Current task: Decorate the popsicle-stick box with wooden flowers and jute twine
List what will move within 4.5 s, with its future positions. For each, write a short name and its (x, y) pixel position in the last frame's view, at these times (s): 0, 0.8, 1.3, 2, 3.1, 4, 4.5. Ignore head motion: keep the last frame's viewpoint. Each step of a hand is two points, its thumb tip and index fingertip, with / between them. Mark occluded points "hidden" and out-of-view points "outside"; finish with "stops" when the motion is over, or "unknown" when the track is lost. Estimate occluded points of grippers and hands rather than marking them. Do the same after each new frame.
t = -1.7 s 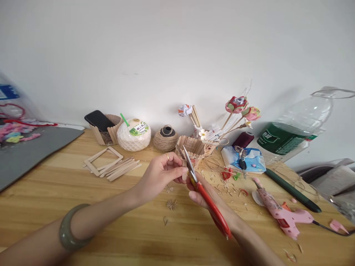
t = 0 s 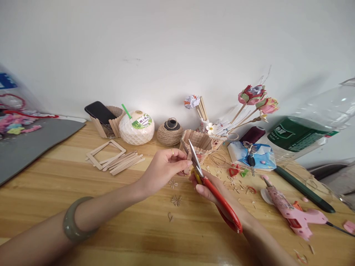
small popsicle-stick piece: (188, 164) (191, 167) (191, 169) (193, 170) (191, 165) (190, 161) (191, 158)
left hand: (193, 162)/(191, 164) (195, 163)/(189, 170) (196, 165)/(190, 170) (198, 165)/(191, 171) (196, 167)/(191, 173) (193, 164)/(189, 169) (192, 159)/(189, 162)
right hand: (195, 186)/(193, 185) (195, 187)/(192, 186) (196, 190)/(190, 185) (198, 191)/(192, 188) (199, 192)/(200, 191) (199, 189)/(208, 192) (198, 185)/(209, 188)

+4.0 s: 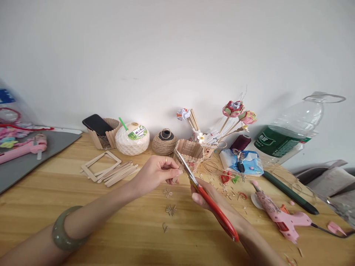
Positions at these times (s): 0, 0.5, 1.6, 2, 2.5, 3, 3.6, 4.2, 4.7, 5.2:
left hand: (183, 171)/(180, 177) (183, 167)/(181, 170) (184, 167)/(179, 169) (184, 171)/(179, 172) (184, 170)/(179, 173) (185, 169)/(179, 171) (185, 167)/(183, 175) (184, 170)/(183, 177) (184, 167)/(180, 176) (183, 165)/(177, 171)
right hand: (188, 194)/(199, 198) (188, 191)/(199, 195) (191, 192)/(194, 198) (191, 194)/(188, 194) (190, 197)/(188, 194) (190, 195)/(192, 199) (190, 195)/(186, 194) (189, 198)/(186, 195) (192, 197)/(196, 202) (190, 196)/(198, 197)

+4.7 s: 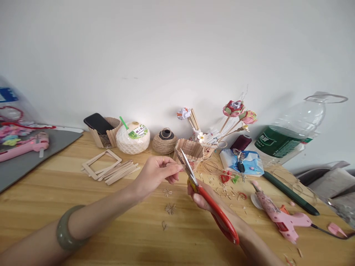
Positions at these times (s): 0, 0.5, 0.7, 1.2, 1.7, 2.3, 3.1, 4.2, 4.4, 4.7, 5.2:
red and yellow handled scissors: (200, 190) (199, 189) (199, 188) (198, 189) (197, 188) (204, 178) (197, 184) (197, 188) stops
small popsicle-stick piece: (183, 166) (182, 164) (181, 164) (181, 164) (179, 163) (180, 158) (177, 158) (180, 165) stops
left hand: (183, 166)/(179, 175) (183, 164)/(177, 170) (183, 164)/(177, 169) (181, 163)/(178, 168) (181, 163)/(177, 168) (174, 155)/(174, 163) (176, 156)/(180, 170) (181, 165)/(179, 164) (182, 165)/(179, 166) stops
right hand: (191, 196)/(196, 200) (189, 195)/(198, 196) (187, 195)/(197, 197) (186, 194)/(196, 198) (184, 195)/(195, 197) (198, 177)/(195, 187) (189, 187)/(192, 195) (184, 189)/(192, 189) (185, 190)/(197, 192) (186, 189)/(199, 191) (183, 193)/(195, 193)

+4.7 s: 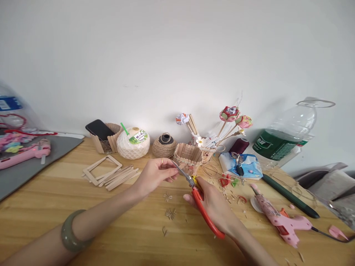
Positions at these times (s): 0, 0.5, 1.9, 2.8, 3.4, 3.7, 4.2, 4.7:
small popsicle-stick piece: (180, 171) (180, 171) (180, 171) (181, 176) (180, 178) (179, 182) (179, 185) (177, 185)
left hand: (180, 170)/(178, 170) (181, 170)/(179, 171) (182, 172)/(181, 174) (181, 177)/(181, 182) (181, 178)/(181, 181) (181, 182)/(179, 186) (183, 184)/(181, 187) (181, 182)/(178, 188)
right hand: (185, 193)/(198, 195) (183, 197)/(194, 197) (182, 197)/(196, 201) (182, 201)/(186, 198) (187, 200)/(200, 205) (195, 208)/(207, 207) (185, 202)/(196, 214) unknown

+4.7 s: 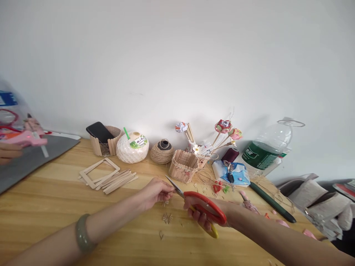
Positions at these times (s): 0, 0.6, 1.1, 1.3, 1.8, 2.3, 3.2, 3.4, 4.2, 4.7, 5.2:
red and yellow handled scissors: (192, 201) (188, 202) (194, 200) (202, 194) (206, 202) (210, 202) (201, 193) (198, 184) (200, 183) stops
small popsicle-stick piece: (175, 190) (172, 191) (165, 188) (161, 193) (161, 193) (161, 193) (161, 193) (161, 193) hidden hidden hidden
thin wooden sliver: hidden hidden hidden hidden hidden hidden (158, 170) (176, 176) (184, 188) stops
left hand: (178, 187)/(175, 192) (175, 191)/(172, 195) (170, 187)/(169, 187) (160, 175)/(159, 171) (156, 171)/(154, 165) (150, 172)/(148, 165) (159, 170)/(157, 171) (174, 175)/(173, 177) (185, 187)/(182, 189) stops

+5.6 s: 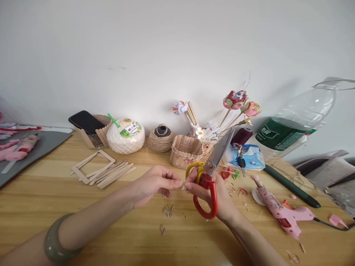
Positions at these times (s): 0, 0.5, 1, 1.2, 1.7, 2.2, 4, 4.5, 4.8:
red and yellow handled scissors: (208, 176) (215, 166) (218, 169) (218, 174) (215, 176) (219, 174) (204, 173) (200, 175) (199, 175)
thin wooden sliver: (184, 185) (193, 176) (194, 177) (193, 177) (191, 180) (194, 176) hidden hidden hidden
left hand: (185, 184)/(178, 189) (177, 175)/(175, 177) (193, 179)/(194, 177) (194, 177)/(194, 180) (191, 179)/(188, 183) (194, 177)/(191, 177) unknown
right hand: (183, 185)/(191, 184) (192, 175)/(198, 173) (194, 172)/(200, 174) (193, 176)/(202, 176) (192, 177)/(199, 177) (194, 173)/(201, 177) (188, 178)/(193, 178) (186, 181)/(191, 181) (185, 182)/(191, 181)

